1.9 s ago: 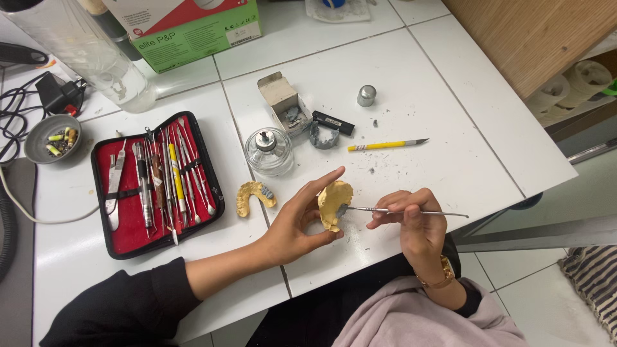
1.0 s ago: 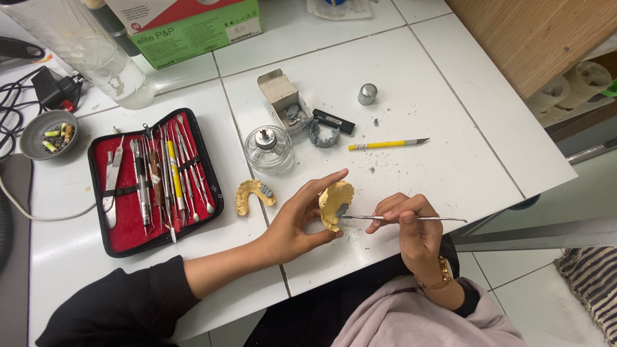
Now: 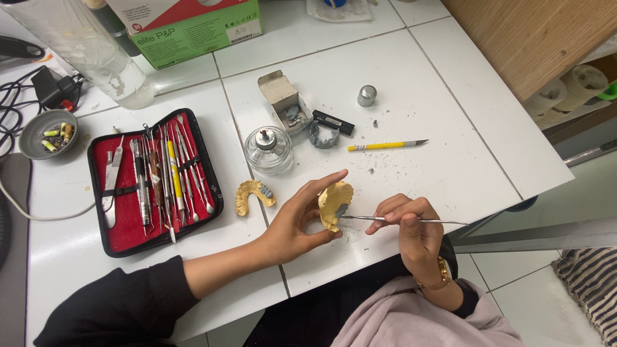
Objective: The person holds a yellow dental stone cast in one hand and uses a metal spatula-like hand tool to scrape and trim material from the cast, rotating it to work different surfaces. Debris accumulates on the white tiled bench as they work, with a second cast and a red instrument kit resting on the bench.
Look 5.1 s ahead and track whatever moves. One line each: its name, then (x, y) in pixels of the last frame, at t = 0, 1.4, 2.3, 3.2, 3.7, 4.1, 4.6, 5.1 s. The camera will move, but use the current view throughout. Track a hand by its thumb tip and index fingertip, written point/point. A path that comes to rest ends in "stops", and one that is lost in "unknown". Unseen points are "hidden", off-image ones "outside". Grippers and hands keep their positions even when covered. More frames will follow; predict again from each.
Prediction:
right hand: (409, 215)/(391, 218) (402, 221)/(385, 220) (402, 223)/(385, 221) (403, 221)/(386, 220) (404, 217)/(385, 219) (399, 219)/(382, 223) (406, 222)/(389, 224) (396, 222)/(380, 222)

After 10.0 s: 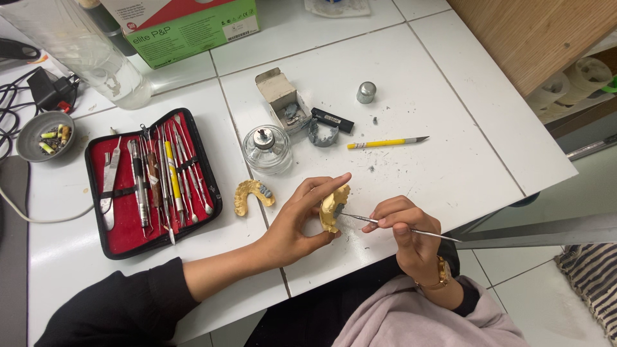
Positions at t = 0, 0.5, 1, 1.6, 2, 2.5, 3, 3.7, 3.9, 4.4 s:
right hand: (399, 226)/(383, 222) (402, 228)/(385, 223) (397, 225)/(382, 222) (400, 225)/(384, 222) (401, 224)/(384, 221) (398, 226)/(382, 222) (398, 222)/(383, 219) (411, 217)/(393, 214) (408, 215)/(390, 215) (402, 218)/(386, 219)

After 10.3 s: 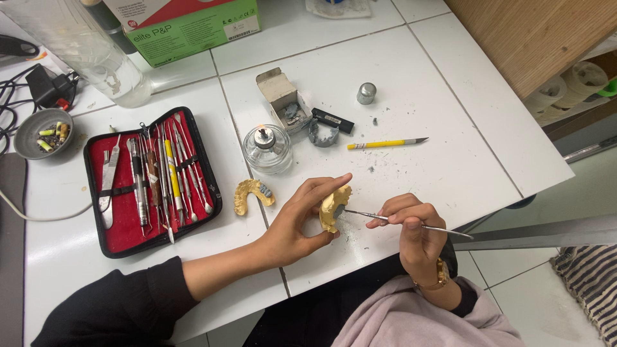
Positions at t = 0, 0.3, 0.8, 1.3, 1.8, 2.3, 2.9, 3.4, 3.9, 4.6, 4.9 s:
yellow dental cast with full palate: (334, 207) (334, 207) (333, 207) (334, 206) (334, 206) (334, 207) (329, 207) (324, 199) (310, 187) (312, 194) (315, 193)
metal dental spatula: (409, 224) (408, 223) (407, 223) (405, 222) (406, 222) (404, 224) (440, 205) (434, 209) (428, 203) (414, 203) (387, 193)
left hand: (336, 238)/(349, 177) (335, 238)/(348, 176) (334, 237)/(349, 176) (335, 238)/(346, 174) (337, 238)/(347, 176) (336, 237)/(348, 177) (332, 239)/(330, 167) (329, 230)/(322, 162) (318, 195)/(314, 160) (321, 196)/(320, 173) (323, 195)/(321, 172)
right hand: (411, 217)/(395, 219) (410, 216)/(392, 218) (409, 217)/(393, 219) (407, 218)/(389, 217) (408, 219)/(390, 217) (404, 222)/(387, 219) (460, 208)/(444, 199) (446, 212)/(439, 202) (433, 205)/(429, 197) (409, 203)/(427, 197) (378, 201)/(391, 193)

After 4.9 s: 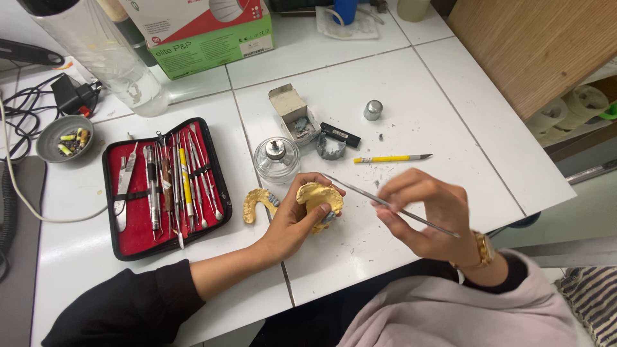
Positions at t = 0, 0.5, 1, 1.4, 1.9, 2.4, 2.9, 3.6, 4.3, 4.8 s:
metal dental spatula: (391, 206) (329, 162) (323, 165) (321, 167) (322, 167) (347, 163) (412, 220) (409, 224) (400, 225) (379, 207)
right hand: (382, 214)/(396, 207) (323, 163)/(338, 165) (317, 174)/(333, 169) (314, 175)/(329, 170) (314, 178)/(326, 171) (345, 171)/(359, 168) (407, 219)/(419, 223) (405, 223)/(416, 229) (397, 227)/(404, 228) (374, 212)/(387, 208)

